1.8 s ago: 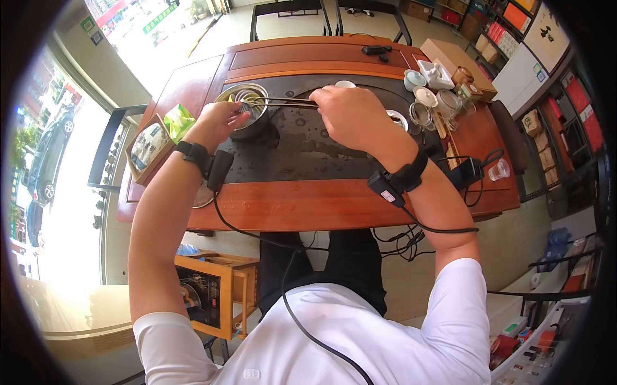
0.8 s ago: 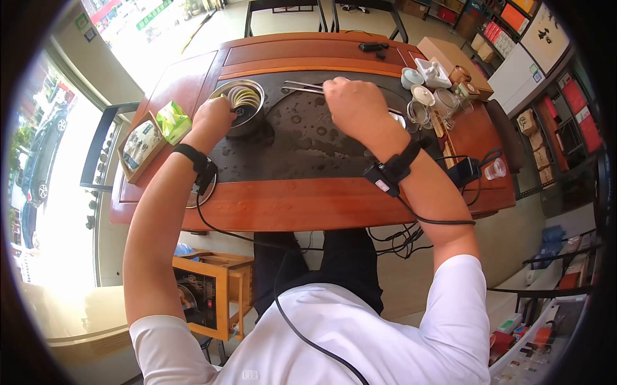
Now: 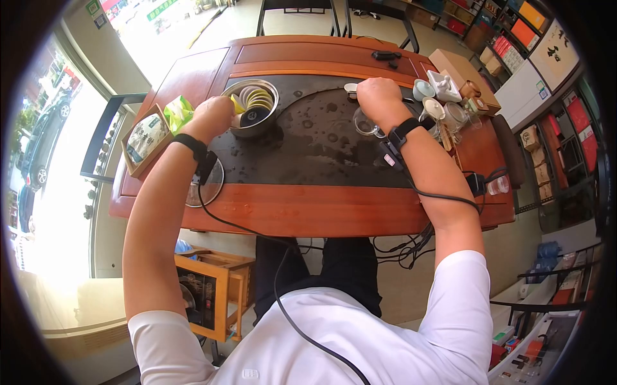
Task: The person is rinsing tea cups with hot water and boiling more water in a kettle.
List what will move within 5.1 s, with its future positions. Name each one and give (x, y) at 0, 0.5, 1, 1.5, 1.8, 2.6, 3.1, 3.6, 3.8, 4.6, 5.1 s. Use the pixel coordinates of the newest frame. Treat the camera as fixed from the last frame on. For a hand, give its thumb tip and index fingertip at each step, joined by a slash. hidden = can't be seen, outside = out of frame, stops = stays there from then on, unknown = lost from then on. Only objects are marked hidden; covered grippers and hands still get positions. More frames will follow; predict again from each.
metal tea tongs: (358, 90) (355, 82) (302, 94) (286, 101) (282, 110) (263, 124) (271, 114) (262, 110) (264, 104) (259, 100) (269, 96)
pale lilac tea cup: (351, 90) (335, 75) (266, 85) (249, 88) (246, 93) (234, 113) (238, 101) (229, 112) (232, 113) hidden hidden
cream-lined tea cup: (235, 106) (234, 105) (235, 107) (236, 109) (236, 110) (217, 100) (215, 98) (207, 100) (209, 101) (218, 106) (232, 112)
left hand: (229, 116)/(229, 117) (232, 114)/(222, 112) (233, 123)/(227, 117) (233, 111)/(229, 109) (224, 108)/(224, 107) (204, 105)/(200, 105) (202, 102)/(198, 103) (193, 105)/(188, 105) (196, 104)/(191, 104) (207, 102)/(202, 105) (221, 109)/(219, 109)
right hand: (370, 99)/(367, 98) (379, 94)/(377, 93) (330, 105)/(323, 100) (302, 114)/(297, 110) (296, 123)/(289, 121) (280, 138)/(276, 136) (283, 125)/(277, 124) (285, 114)/(277, 114) (290, 105)/(281, 107) (283, 100)/(274, 100) (298, 95)/(294, 93)

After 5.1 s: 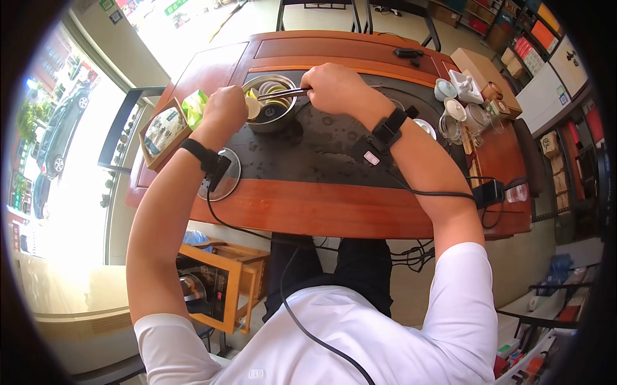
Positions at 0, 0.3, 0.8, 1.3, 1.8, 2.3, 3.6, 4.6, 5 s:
steel pot of tea cups: (269, 101) (269, 101) (269, 101) (269, 101) (269, 101) (266, 103) (242, 119) (117, 294) (146, 284)
metal tea tongs: (287, 92) (297, 91) (310, 91) (310, 99) (311, 106) (336, 116) hidden (304, 165) (304, 165)
cream-lined tea cup: (251, 107) (262, 108) (270, 110) (268, 112) (272, 116) (144, 301) stops
left hand: (239, 105)/(237, 104) (251, 102)/(248, 102) (258, 105)/(254, 105) (262, 111)/(249, 109) (258, 107)/(246, 107) (243, 106)/(235, 111) (233, 148)/(239, 139) (128, 307)/(128, 302) (153, 299)/(154, 294)
right hand: (316, 92)/(312, 90) (330, 89)/(327, 89) (343, 92)/(339, 90) (342, 100)/(340, 98) (346, 112)/(344, 111) (348, 145)/(352, 132) (268, 122)/(275, 130) (270, 318)/(280, 318) (266, 313)/(276, 314)

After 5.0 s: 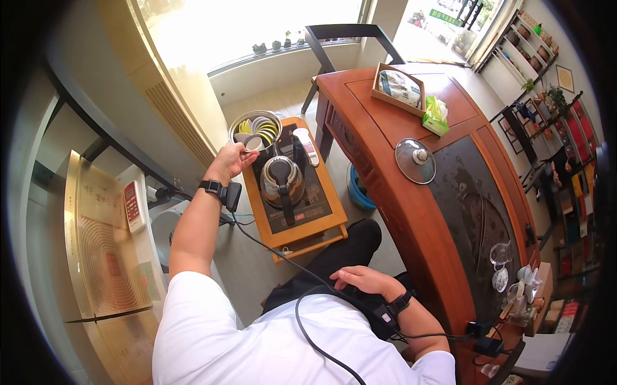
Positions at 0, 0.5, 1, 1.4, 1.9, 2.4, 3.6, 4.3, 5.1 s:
steel pot of tea cups: (255, 133) (264, 130) (262, 131) (263, 131) (266, 137) stops
silver swivel water spout: (307, 146) (307, 146) (307, 146) (307, 146) (307, 146) (307, 146) (290, 124) (292, 129) (292, 129)
left hand: (244, 148)/(249, 147) (251, 148)/(251, 141) (251, 148)/(254, 146) (248, 145)/(249, 140) (248, 149)/(249, 146) (247, 140)/(249, 141) (273, 114)/(275, 109) (251, 140)/(251, 134) (257, 210)/(251, 207)
right hand: (340, 273)/(332, 279) (334, 265)/(328, 269) (280, 208)/(295, 204) (307, 193)/(311, 180) (311, 189)/(313, 173) (322, 177)/(323, 160) (360, 218)/(355, 209) (388, 238)/(388, 222) (336, 227)/(328, 212)

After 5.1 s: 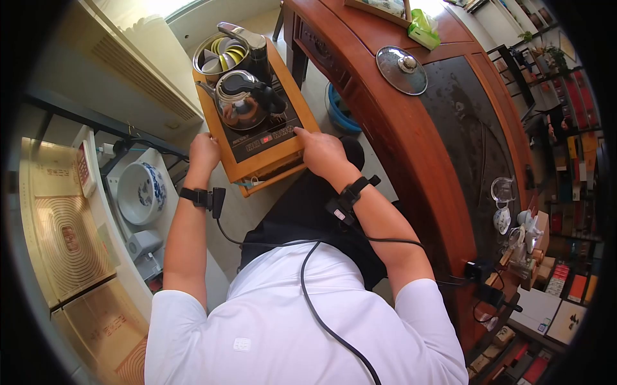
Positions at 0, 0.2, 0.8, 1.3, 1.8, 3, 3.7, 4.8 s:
right hand: (310, 147)/(299, 130) (306, 142)/(294, 124) (306, 143)/(296, 127) (301, 143)/(293, 129) (294, 146)/(284, 131) (275, 157)/(263, 140) (272, 156)/(259, 141) (304, 146)/(293, 131)

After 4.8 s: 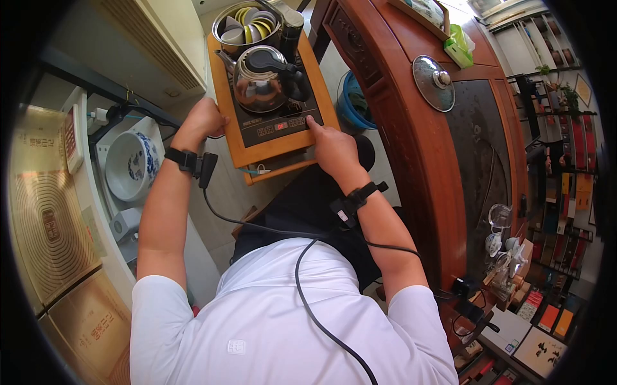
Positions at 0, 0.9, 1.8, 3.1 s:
right hand: (321, 140)/(312, 122) (287, 148)/(273, 129) (322, 132)/(313, 114) (289, 143)/(276, 121)

